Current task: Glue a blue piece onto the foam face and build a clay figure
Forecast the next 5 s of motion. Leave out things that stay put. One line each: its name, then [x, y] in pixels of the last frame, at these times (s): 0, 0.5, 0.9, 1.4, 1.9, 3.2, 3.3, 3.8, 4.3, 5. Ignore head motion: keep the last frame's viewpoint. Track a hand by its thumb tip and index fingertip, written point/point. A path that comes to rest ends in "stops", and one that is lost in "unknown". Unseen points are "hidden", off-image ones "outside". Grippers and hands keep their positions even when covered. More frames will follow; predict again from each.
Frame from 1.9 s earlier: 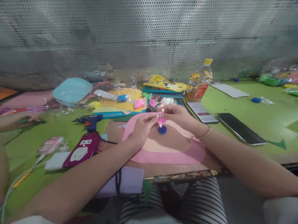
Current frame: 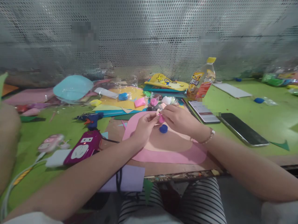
right hand: [163, 117]/[163, 120] [164, 116]/[161, 119] [163, 118]/[163, 121] [168, 118]/[162, 119] [164, 115]/[157, 115] [162, 116]/[160, 116] [161, 117]/[160, 116] [162, 118]/[162, 115] [163, 116]/[161, 114] [162, 116]/[158, 114]

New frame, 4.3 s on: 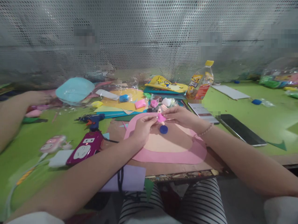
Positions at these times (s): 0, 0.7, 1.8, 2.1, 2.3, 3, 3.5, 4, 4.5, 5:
left hand: [160, 118]/[159, 117] [158, 116]/[158, 115] [157, 116]/[158, 115] [159, 117]/[161, 116] [158, 116]/[157, 112] [163, 122]/[157, 115] [166, 123]/[159, 115] [163, 120]/[159, 115] [162, 118]/[162, 115] [162, 117]/[161, 116]
right hand: [164, 117]/[162, 115] [163, 117]/[159, 115] [162, 117]/[155, 116] [162, 118]/[155, 119] [162, 117]/[154, 117] [159, 118]/[159, 119] [159, 119]/[161, 121] [160, 118]/[159, 119] [162, 116]/[162, 119] [161, 117]/[159, 117]

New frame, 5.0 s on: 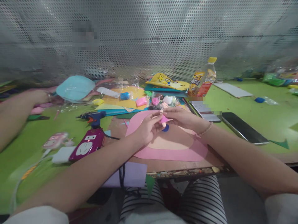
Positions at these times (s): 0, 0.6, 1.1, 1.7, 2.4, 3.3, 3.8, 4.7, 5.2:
left hand: [163, 115]/[162, 114] [163, 116]/[158, 115] [163, 118]/[161, 115] [162, 116]/[156, 117] [161, 115]/[155, 116] stops

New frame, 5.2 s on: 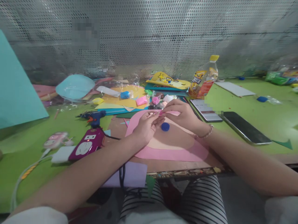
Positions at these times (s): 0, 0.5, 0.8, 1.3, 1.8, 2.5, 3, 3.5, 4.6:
small pink clay figure: [162, 114] [162, 115] [162, 113] [162, 114] [162, 112] [162, 115] [162, 113] [161, 116] [163, 124]
left hand: [160, 114]/[157, 113] [161, 114]/[157, 114] [161, 114]/[157, 113] [160, 114]/[157, 113] [162, 113]/[158, 111] [164, 114]/[158, 110] [166, 116]/[159, 108] [163, 114]/[158, 111] [164, 118]/[161, 118]
right hand: [165, 113]/[162, 114] [166, 113]/[163, 115] [168, 108]/[163, 108] [169, 117]/[160, 114] [163, 113]/[160, 105] [163, 113]/[161, 112] [164, 112]/[163, 112] [161, 114]/[160, 114] [170, 114]/[170, 108]

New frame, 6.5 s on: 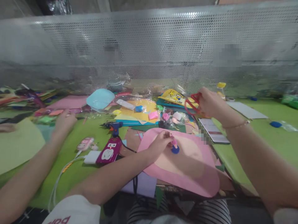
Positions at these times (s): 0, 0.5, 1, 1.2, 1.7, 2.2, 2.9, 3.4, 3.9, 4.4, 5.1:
small pink clay figure: [174, 142] [173, 140] [172, 137] [172, 136] [170, 134] [171, 134] [174, 134] [174, 137] [172, 136] [172, 138] [170, 139]
red-handled scissors: [192, 103] [146, 107] [72, 115] stops
left hand: [177, 137]/[173, 137] [72, 117]/[69, 119] unknown

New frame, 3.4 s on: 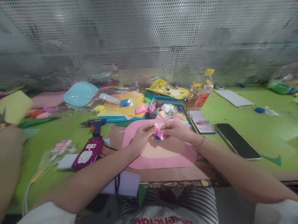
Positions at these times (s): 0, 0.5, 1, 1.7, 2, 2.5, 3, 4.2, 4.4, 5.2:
small pink clay figure: [159, 133] [157, 131] [157, 133] [156, 135] [156, 139] [154, 140] [154, 140] stops
left hand: [158, 128]/[158, 128] [155, 125]/[155, 127] [156, 126]/[155, 129] [155, 128]/[154, 132] [154, 134]/[153, 137] [154, 135]/[153, 137] [153, 135]/[155, 136] [152, 135]/[153, 132] [150, 139]/[154, 131] [154, 141]/[154, 136]
right hand: [159, 132]/[159, 134] [158, 137]/[154, 132] [158, 138]/[156, 135] [160, 137]/[158, 137] [161, 141]/[157, 143] [159, 143]/[156, 146] [161, 144]/[157, 148] [161, 141]/[160, 139] [162, 141]/[161, 140] [159, 141]/[160, 138]

